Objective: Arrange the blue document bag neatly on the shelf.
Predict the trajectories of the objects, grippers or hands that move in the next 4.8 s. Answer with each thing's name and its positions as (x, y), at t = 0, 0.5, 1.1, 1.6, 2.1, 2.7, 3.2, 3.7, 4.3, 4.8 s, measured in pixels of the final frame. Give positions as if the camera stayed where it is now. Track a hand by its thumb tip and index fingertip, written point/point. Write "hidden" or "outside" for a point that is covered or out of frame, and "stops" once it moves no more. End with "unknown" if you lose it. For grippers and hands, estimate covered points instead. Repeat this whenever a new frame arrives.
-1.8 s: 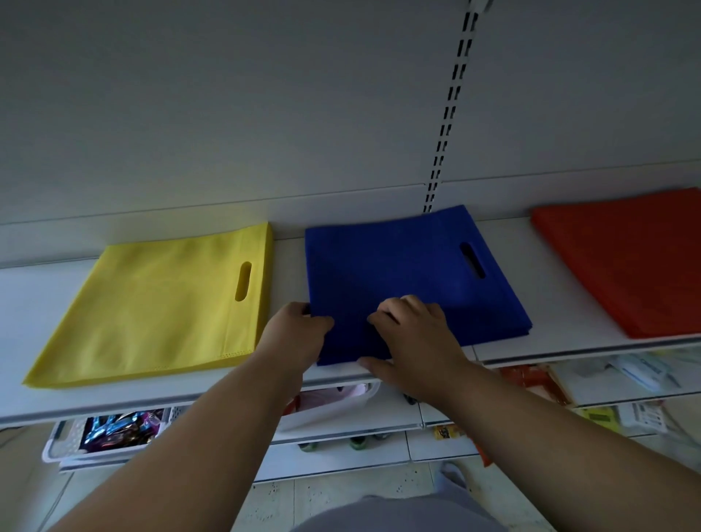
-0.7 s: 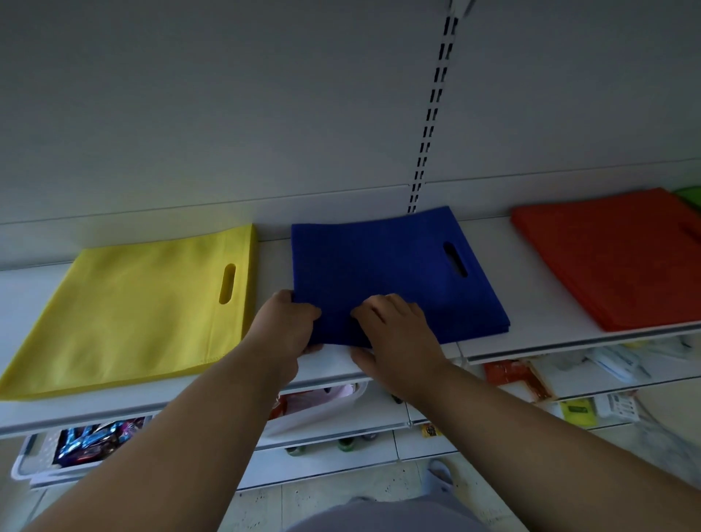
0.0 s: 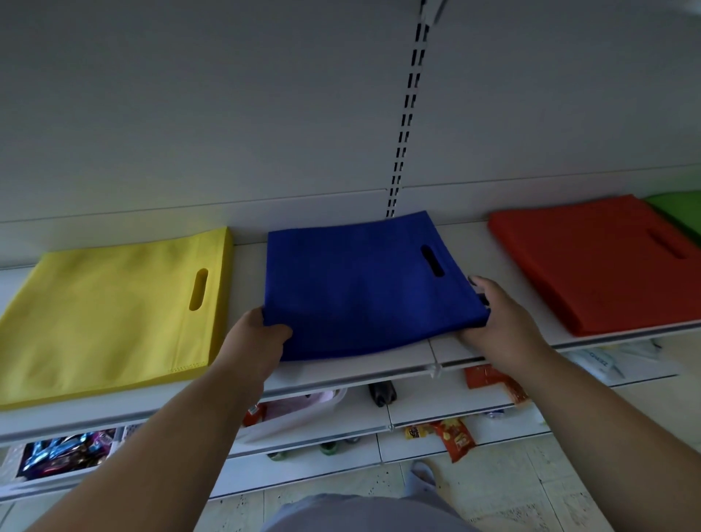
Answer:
left hand: (286, 329)/(290, 320) (309, 355)/(291, 299) (305, 361)/(294, 314) (280, 276)/(286, 275) (287, 274)/(282, 263) (282, 269)/(270, 254) (283, 283)/(284, 263) (283, 317)/(271, 292) (280, 317)/(268, 296) (309, 352)/(278, 298)
right hand: (448, 323)/(457, 280) (445, 342)/(447, 289) (439, 338)/(446, 293) (432, 248)/(432, 262) (448, 244)/(442, 257) (457, 228)/(432, 229) (474, 239)/(452, 237) (463, 286)/(462, 268) (454, 336)/(460, 288) (452, 334)/(460, 289)

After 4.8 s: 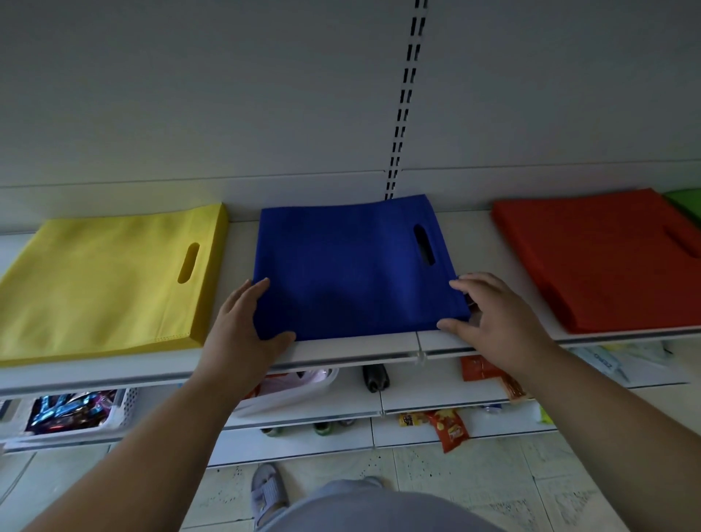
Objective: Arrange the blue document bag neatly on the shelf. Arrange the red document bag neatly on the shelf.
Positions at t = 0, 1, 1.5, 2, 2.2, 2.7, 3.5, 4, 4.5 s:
left hand: (291, 331)/(263, 276) (281, 284)/(301, 257) (319, 273)/(316, 241) (305, 239)/(297, 209) (311, 237)/(297, 207) (313, 239)/(298, 208) (312, 239)/(298, 209) (322, 264)/(307, 229) (324, 298)/(313, 253)
right hand: (439, 322)/(452, 278) (383, 281)/(389, 247) (340, 258)/(344, 231) (320, 240)/(321, 213) (320, 240)/(320, 213) (346, 244)/(384, 203) (377, 228)/(406, 197) (339, 281)/(353, 243) (387, 287)/(414, 236)

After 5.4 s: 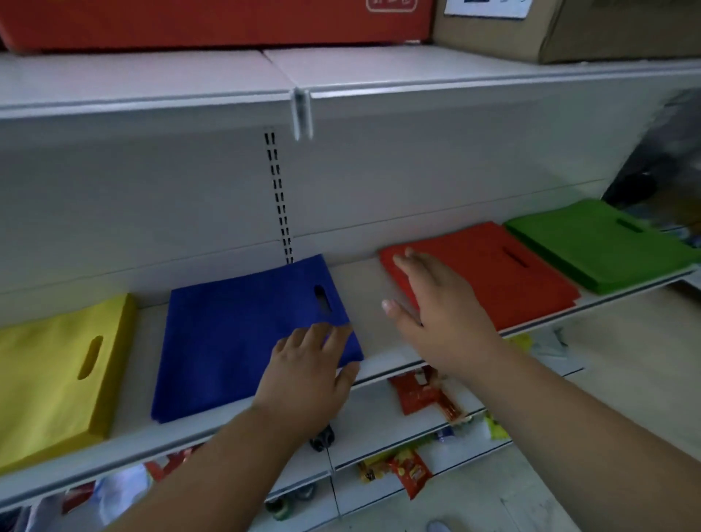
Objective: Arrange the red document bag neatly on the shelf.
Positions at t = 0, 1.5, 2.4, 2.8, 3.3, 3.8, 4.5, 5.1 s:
stack of red fabric bags: (484, 276) (425, 284) (425, 289) (426, 287) (424, 290) (424, 282) (427, 289) (429, 289)
left hand: (357, 360)/(347, 327) (462, 324)/(412, 281) (448, 331)/(406, 291) (438, 325)/(404, 285) (428, 337)/(421, 288) (434, 291)/(422, 272) (438, 330)/(401, 287) (441, 330)/(404, 279)
right hand: (387, 301)/(400, 263) (512, 303)/(508, 269) (521, 315)/(506, 271) (521, 309)/(510, 268) (520, 313)/(512, 281) (517, 299)/(510, 266) (531, 309)/(518, 260) (529, 298)/(519, 256)

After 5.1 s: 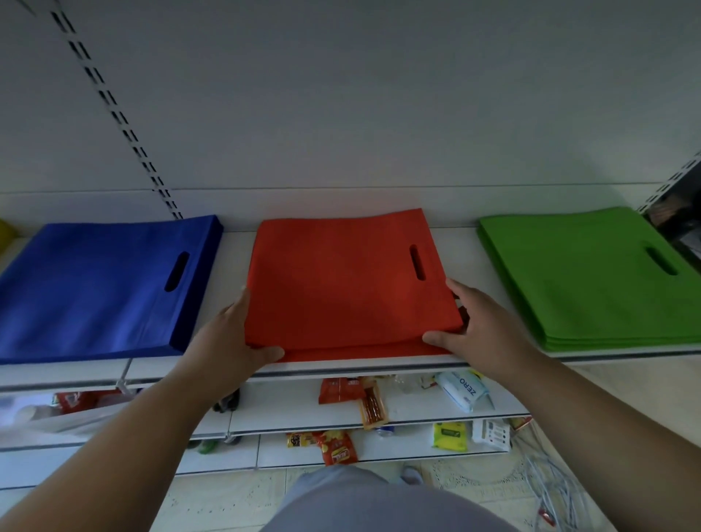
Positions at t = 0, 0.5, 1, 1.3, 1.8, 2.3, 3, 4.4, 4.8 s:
stack of red fabric bags: (348, 283) (354, 288) (349, 283) (349, 285) (343, 280) (339, 280) (342, 280) (335, 283) (333, 284)
left hand: (285, 345)/(261, 272) (289, 361)/(264, 291) (278, 348)/(256, 286) (285, 354)/(253, 284) (263, 303)/(268, 296) (252, 315)/(258, 310) (267, 290)/(268, 298) (270, 347)/(248, 282) (264, 347)/(245, 279)
right hand: (421, 335)/(440, 274) (427, 353)/(454, 282) (426, 341)/(447, 278) (424, 348)/(445, 283) (382, 355)/(405, 309) (404, 341)/(433, 280) (415, 277)/(416, 285) (417, 343)/(437, 295) (405, 342)/(425, 290)

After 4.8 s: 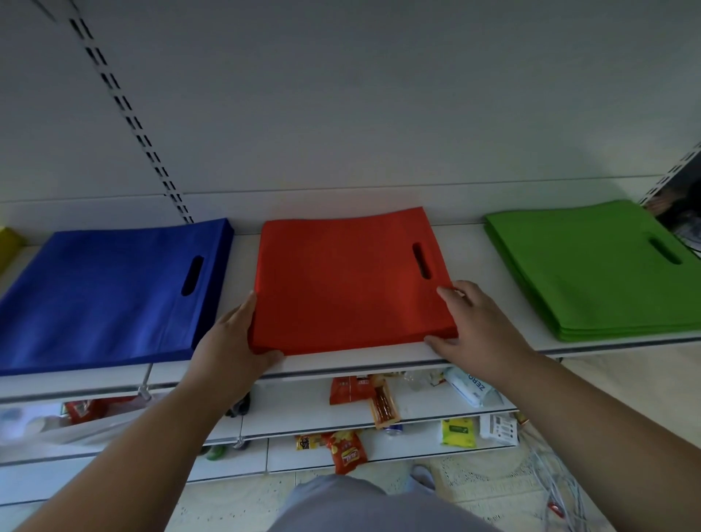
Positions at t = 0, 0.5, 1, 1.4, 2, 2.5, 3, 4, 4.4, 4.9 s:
left hand: (284, 347)/(264, 280) (278, 345)/(266, 279) (273, 337)/(259, 278) (258, 321)/(260, 288) (269, 324)/(280, 310) (273, 271)/(271, 279) (264, 261)/(268, 252) (257, 281)/(253, 260) (289, 325)/(260, 285) (292, 349)/(258, 284)
right hand: (423, 337)/(440, 285) (358, 347)/(369, 312) (333, 343)/(320, 332) (319, 349)/(321, 330) (443, 327)/(442, 284) (423, 248)/(416, 263) (435, 240)/(427, 245) (465, 250)/(450, 245) (437, 347)/(445, 275) (439, 341)/(446, 284)

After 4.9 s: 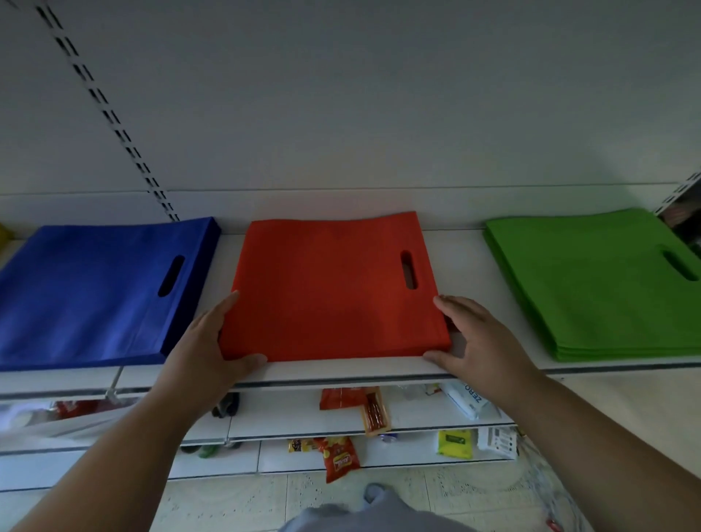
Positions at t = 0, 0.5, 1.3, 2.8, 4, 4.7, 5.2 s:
stack of red fabric bags: (335, 287) (327, 289) stops
left hand: (266, 358)/(234, 288) (259, 362)/(240, 291) (258, 357)/(242, 298) (234, 314)/(243, 304) (230, 322)/(240, 314) (244, 264)/(247, 265) (234, 272)/(236, 257)
right hand: (423, 356)/(434, 295) (427, 354)/(431, 304) (445, 352)/(430, 315) (373, 354)/(398, 300) (418, 340)/(427, 288) (401, 252)/(402, 268) (430, 252)/(417, 268)

